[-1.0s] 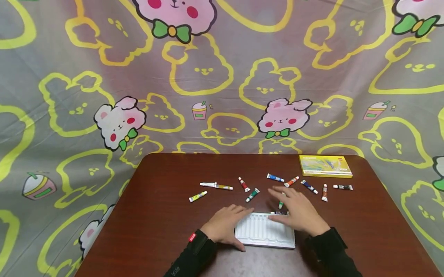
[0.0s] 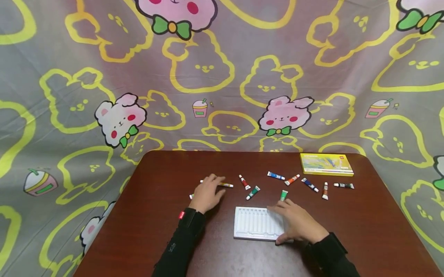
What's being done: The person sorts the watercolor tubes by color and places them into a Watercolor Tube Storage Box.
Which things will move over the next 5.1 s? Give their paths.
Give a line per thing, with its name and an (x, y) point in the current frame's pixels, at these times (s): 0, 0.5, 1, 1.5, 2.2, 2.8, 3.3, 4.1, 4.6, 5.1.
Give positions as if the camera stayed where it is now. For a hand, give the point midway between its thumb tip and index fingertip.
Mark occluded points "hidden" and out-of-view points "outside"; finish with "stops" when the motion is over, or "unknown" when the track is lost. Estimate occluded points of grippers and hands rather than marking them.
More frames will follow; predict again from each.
white paint tube: hidden hidden hidden (220, 186) (231, 198) (237, 215) hidden hidden (240, 221) (240, 221)
left hand: (217, 184) (205, 180) (205, 178) (214, 178) (225, 192) (231, 209) (234, 214) (235, 215) (204, 189) (195, 188)

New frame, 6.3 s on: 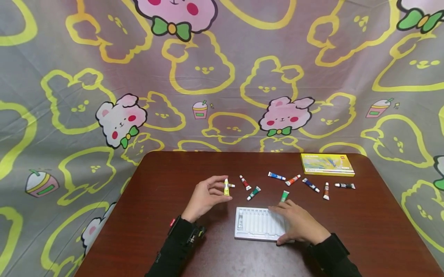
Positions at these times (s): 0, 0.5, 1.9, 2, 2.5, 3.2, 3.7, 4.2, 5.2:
lemon yellow paint tube: (226, 188) (245, 217) (245, 221) stops
left hand: (221, 186) (239, 214) (238, 218) stops
right hand: (260, 222) (260, 222) (260, 222) (260, 221) (260, 222) (275, 201) (279, 198) (282, 197) (263, 218)

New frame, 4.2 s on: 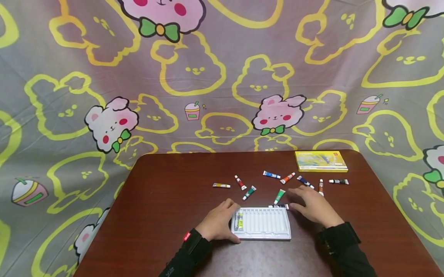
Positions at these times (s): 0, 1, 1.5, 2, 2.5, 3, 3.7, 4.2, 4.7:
ochre paint tube: (221, 185) (221, 185) (221, 185) (220, 191) (236, 189) (239, 191) (244, 214) (244, 218) (244, 220)
left hand: (232, 221) (232, 221) (230, 204) (211, 188) (228, 186) (231, 189) (236, 211) (236, 216) (236, 215)
right hand: (277, 196) (258, 217) stops

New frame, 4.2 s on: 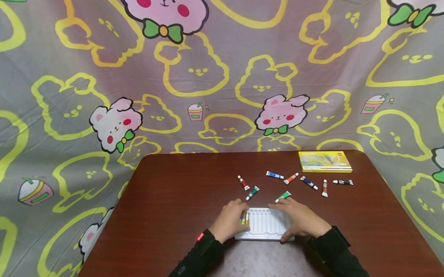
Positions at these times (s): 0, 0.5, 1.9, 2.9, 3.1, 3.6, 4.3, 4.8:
orange paint tube: (291, 178) (291, 178) (290, 179) (285, 175) (283, 173) (280, 175) (253, 218) (252, 221)
right hand: (262, 219) (262, 219) (279, 181) (271, 169) (270, 168) (268, 172) (241, 215) (239, 217)

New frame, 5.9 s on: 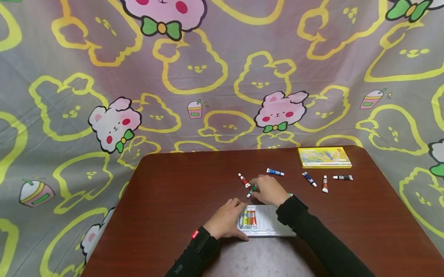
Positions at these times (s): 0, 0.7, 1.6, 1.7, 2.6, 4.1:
crimson paint tube: (244, 180) hidden (255, 176) (256, 178) (258, 210) (258, 218)
right hand: (239, 187) (231, 180) (242, 176) (243, 177) (245, 206) (247, 212)

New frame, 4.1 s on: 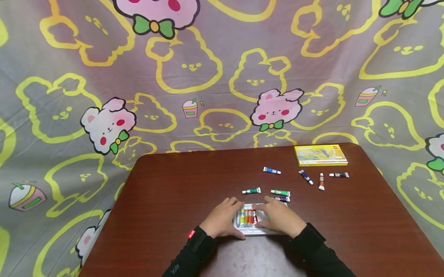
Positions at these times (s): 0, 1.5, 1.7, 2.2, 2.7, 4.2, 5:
purple paint tube: (281, 199) (281, 199) (281, 199) (281, 199) (281, 199) (278, 199) (287, 187)
light green paint tube: (280, 192) (280, 192) (280, 192) (280, 192) (280, 192) (280, 192) (277, 176)
right hand: (244, 212) (307, 181) (306, 181) (305, 184) (304, 183) (269, 197) (270, 182)

